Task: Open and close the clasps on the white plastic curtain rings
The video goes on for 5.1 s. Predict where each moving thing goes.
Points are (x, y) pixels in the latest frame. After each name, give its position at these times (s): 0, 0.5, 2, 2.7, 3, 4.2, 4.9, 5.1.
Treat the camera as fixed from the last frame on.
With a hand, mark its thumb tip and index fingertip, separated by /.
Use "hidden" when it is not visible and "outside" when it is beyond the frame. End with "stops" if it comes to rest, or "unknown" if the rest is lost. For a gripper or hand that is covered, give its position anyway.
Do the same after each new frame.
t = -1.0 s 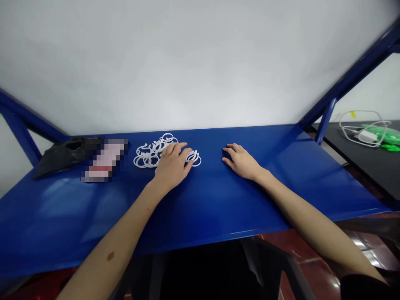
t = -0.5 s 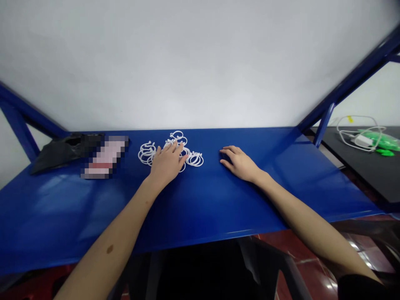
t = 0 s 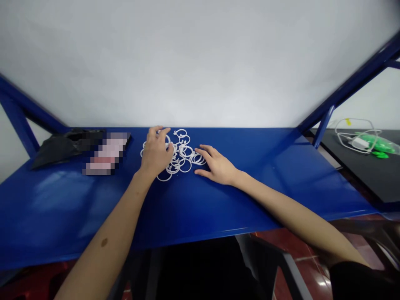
pile of white curtain rings: (174, 155) (170, 156) (170, 157) (169, 157) (165, 157) (162, 155) stops
white plastic curtain ring: hidden hidden hidden (197, 158) (204, 161) (208, 163) (228, 151) (240, 153)
left hand: (171, 143)/(169, 129) (167, 144)/(163, 139) (170, 144)/(170, 136) (174, 148)/(170, 138) (183, 146)/(184, 137) (208, 160)/(206, 162) (209, 171)/(208, 163) (209, 167)/(209, 169)
right hand: (195, 173)/(194, 150) (178, 159)/(178, 151) (174, 144)/(178, 146) (202, 164)/(198, 159) (207, 169)/(206, 166) (213, 162)/(210, 161) (229, 147)/(226, 147) (243, 146)/(240, 145)

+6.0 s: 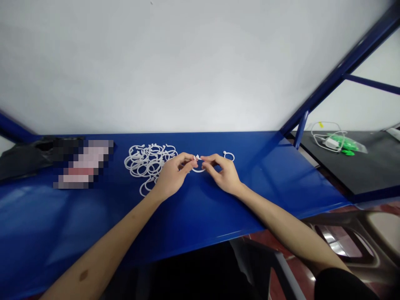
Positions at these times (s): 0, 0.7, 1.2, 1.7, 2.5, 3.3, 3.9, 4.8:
white plastic curtain ring: (199, 165) (203, 165) (226, 157) stops
white plastic curtain ring: hidden hidden (181, 168) (190, 169) (197, 167) (199, 167) (218, 157) (222, 157)
left hand: (196, 161)/(197, 163) (194, 166)/(195, 164) (189, 172)/(185, 162) (196, 169)/(194, 163) (197, 166)/(198, 158) (195, 164)/(196, 168) (182, 159)/(185, 155) (170, 162)/(173, 161)
right hand: (204, 164)/(200, 160) (207, 162)/(200, 161) (228, 150)/(227, 147) (202, 171)/(197, 165) (206, 169)/(200, 168) (202, 165)/(202, 168) (218, 151)/(216, 152) (206, 165)/(207, 167)

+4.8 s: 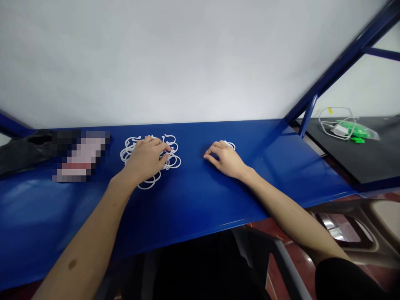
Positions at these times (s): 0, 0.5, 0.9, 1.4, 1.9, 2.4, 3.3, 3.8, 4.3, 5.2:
white plastic curtain ring: (169, 148) (184, 156) (192, 159) (196, 160) (202, 154) (226, 149) stops
white plastic curtain ring: hidden hidden hidden hidden hidden (182, 160) (199, 156) (199, 160) (198, 162) (230, 138)
left hand: (168, 153)/(171, 152) (179, 149)/(179, 150) (189, 151)/(192, 155) (193, 156)/(195, 161) (195, 162)/(192, 156) (186, 164)/(183, 167) (193, 151)/(196, 152) (194, 153)/(195, 152) (194, 155)/(198, 159) (183, 157)/(183, 158)
right hand: (206, 156)/(206, 157) (199, 163)/(195, 152) (199, 164)/(195, 161) (199, 160)/(198, 162) (206, 149)/(202, 148) (229, 138)/(227, 140) (203, 154)/(198, 144) (199, 157)/(200, 154) (200, 157)/(203, 162) (235, 136)/(232, 135)

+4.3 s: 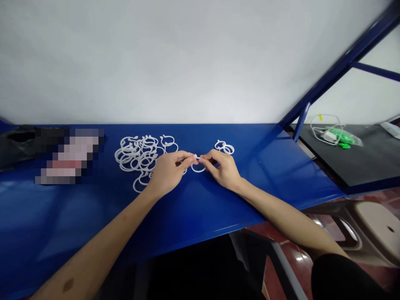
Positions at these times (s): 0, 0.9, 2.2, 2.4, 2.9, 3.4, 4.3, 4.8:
white plastic curtain ring: (198, 164) (229, 141) hidden hidden hidden hidden hidden hidden
white plastic curtain ring: hidden (179, 159) (195, 159) (195, 160) (196, 163) (231, 139) hidden hidden
white plastic curtain ring: hidden hidden hidden hidden hidden (181, 157) (195, 165) (195, 161)
left hand: (194, 157)/(197, 161) (182, 159)/(181, 161) (194, 155)/(191, 151) (193, 155)/(193, 154) (194, 158)/(194, 159) (182, 159)/(183, 160) (192, 159)/(193, 158) (192, 155)/(191, 157)
right hand: (200, 160)/(203, 164) (233, 139)/(231, 138) (201, 161)/(199, 152) (201, 161)/(197, 154) (201, 162)/(197, 163) (235, 137)/(233, 136) (203, 161)/(199, 153) (201, 161)/(197, 157)

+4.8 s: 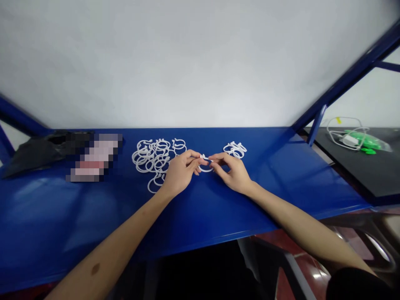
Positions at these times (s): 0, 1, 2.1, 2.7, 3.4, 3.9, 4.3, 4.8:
white plastic curtain ring: (206, 164) (233, 150) hidden hidden hidden hidden hidden hidden
white plastic curtain ring: hidden (180, 152) (210, 161) (208, 169) (239, 145) (243, 154) (242, 155) hidden
white plastic curtain ring: (179, 144) (179, 144) (179, 144) (179, 144) (179, 144) (185, 155) (185, 155) (208, 156)
left hand: (202, 159)/(201, 160) (182, 156)/(183, 152) (203, 159)/(203, 161) (202, 166)/(203, 170) (185, 156)/(181, 147) (186, 159)/(184, 160) (187, 160)/(185, 159) (203, 164)/(205, 164)
right hand: (212, 165)/(208, 161) (231, 148)/(229, 148) (212, 162)/(211, 155) (212, 169)/(208, 170) (239, 143)/(237, 140) (248, 154)/(246, 154) (247, 153)/(246, 153) (218, 156)/(217, 152)

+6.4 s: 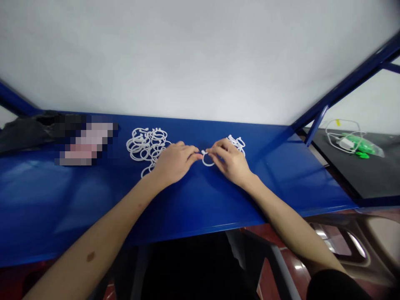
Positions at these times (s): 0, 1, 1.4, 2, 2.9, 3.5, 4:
white plastic curtain ring: (208, 158) (231, 159) hidden hidden hidden hidden hidden
white plastic curtain ring: hidden (185, 142) (199, 154) (203, 164) (231, 144) hidden hidden
white plastic curtain ring: hidden hidden hidden hidden hidden (166, 143) (196, 160)
left hand: (197, 153)/(194, 155) (186, 145)/(182, 147) (202, 159)/(200, 162) (199, 155)/(202, 161) (171, 148)/(169, 145) (171, 139)/(169, 137) (198, 153)/(200, 153)
right hand: (212, 154)/(206, 152) (226, 144)/(224, 144) (205, 157)/(205, 156) (205, 160)/(204, 161) (229, 144)/(224, 142) (227, 145)/(222, 143) (203, 161)/(199, 154)

